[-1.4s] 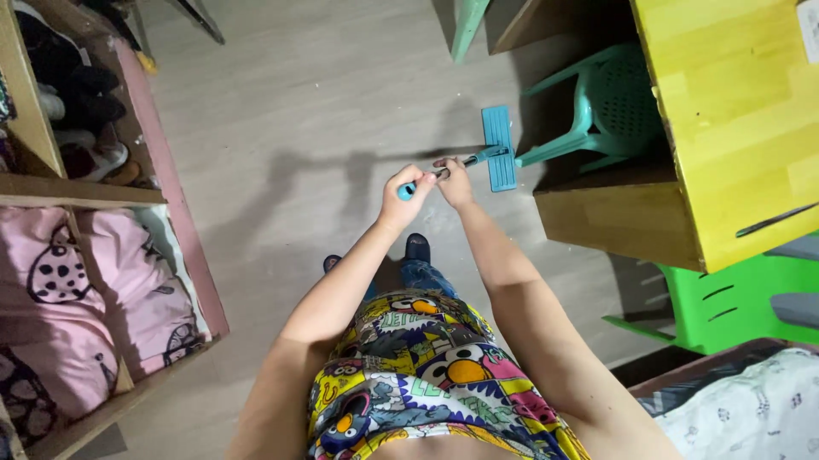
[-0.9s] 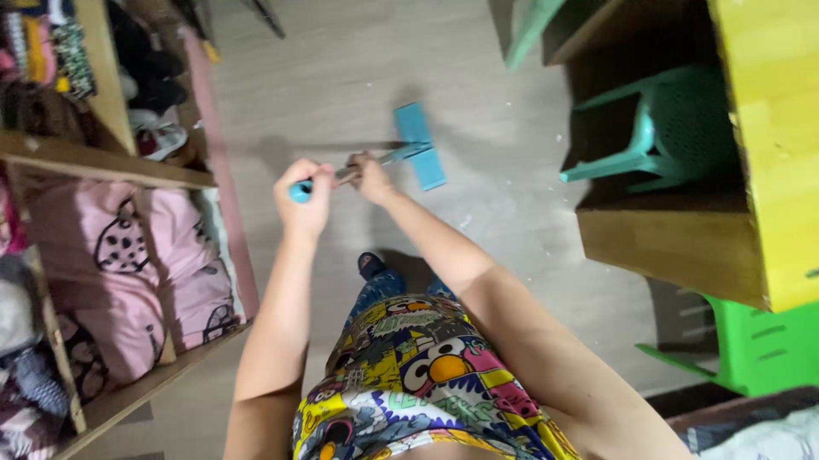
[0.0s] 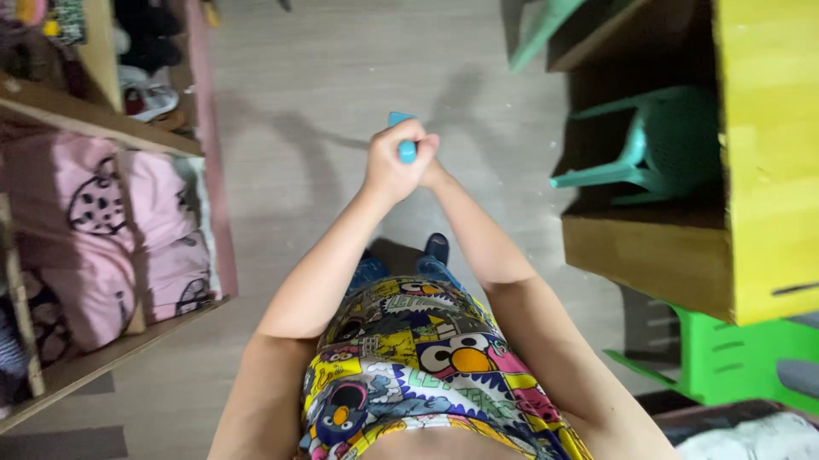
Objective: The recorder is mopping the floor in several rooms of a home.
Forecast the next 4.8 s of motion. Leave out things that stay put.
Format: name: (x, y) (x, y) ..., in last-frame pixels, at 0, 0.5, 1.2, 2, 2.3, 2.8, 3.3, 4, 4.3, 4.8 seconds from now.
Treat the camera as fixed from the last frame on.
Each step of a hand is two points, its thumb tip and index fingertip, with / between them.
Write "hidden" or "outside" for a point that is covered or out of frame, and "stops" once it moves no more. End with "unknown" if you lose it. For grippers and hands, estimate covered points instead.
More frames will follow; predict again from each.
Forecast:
blue flat mop: (404, 141) (540, 182) (468, 202) (186, 279) (225, 275) (405, 268) (538, 304) (513, 291) (373, 285) (235, 373)
left hand: (434, 138)/(418, 149) (625, 189)/(609, 192) (444, 209)/(448, 209) (184, 288)/(177, 300) (231, 296)/(223, 310) (448, 296)/(435, 305) (641, 342)/(622, 338) (544, 298)/(533, 300) (368, 316)/(363, 325) (226, 388)/(222, 400)
right hand: (387, 158)/(387, 160) (580, 191)/(570, 194) (435, 196)/(435, 190) (223, 254)/(211, 256) (252, 258)/(250, 261) (406, 251)/(402, 249) (537, 279)/(536, 274) (492, 258)/(494, 250) (360, 272)/(359, 267) (236, 352)/(232, 341)

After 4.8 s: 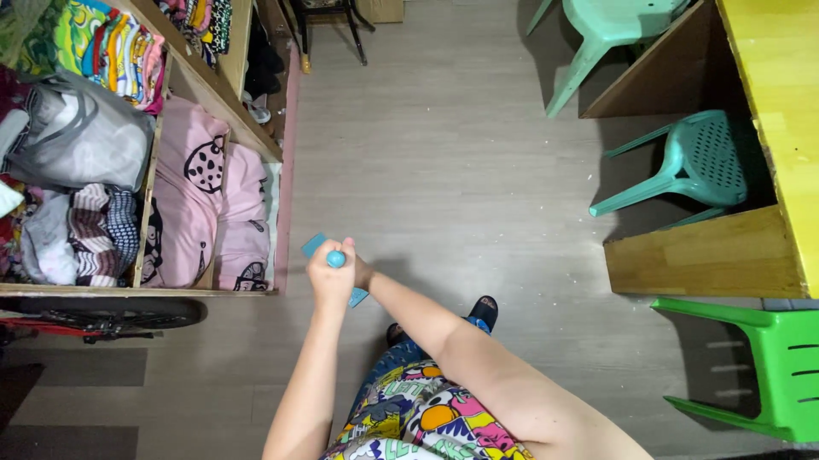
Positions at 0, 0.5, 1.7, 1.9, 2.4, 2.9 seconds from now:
blue flat mop: (335, 266) (414, 255) (649, 301) (621, 301) (433, 291) (352, 335)
left hand: (347, 240)/(341, 253) (473, 243)/(455, 247) (691, 307)/(675, 308) (630, 305)/(618, 307) (424, 293)/(417, 305) (376, 324)/(366, 337)
right hand: (325, 270)/(322, 262) (409, 251)/(405, 243) (604, 292)/(604, 285) (569, 286)/(570, 285) (404, 275)/(402, 272) (337, 325)/(334, 312)

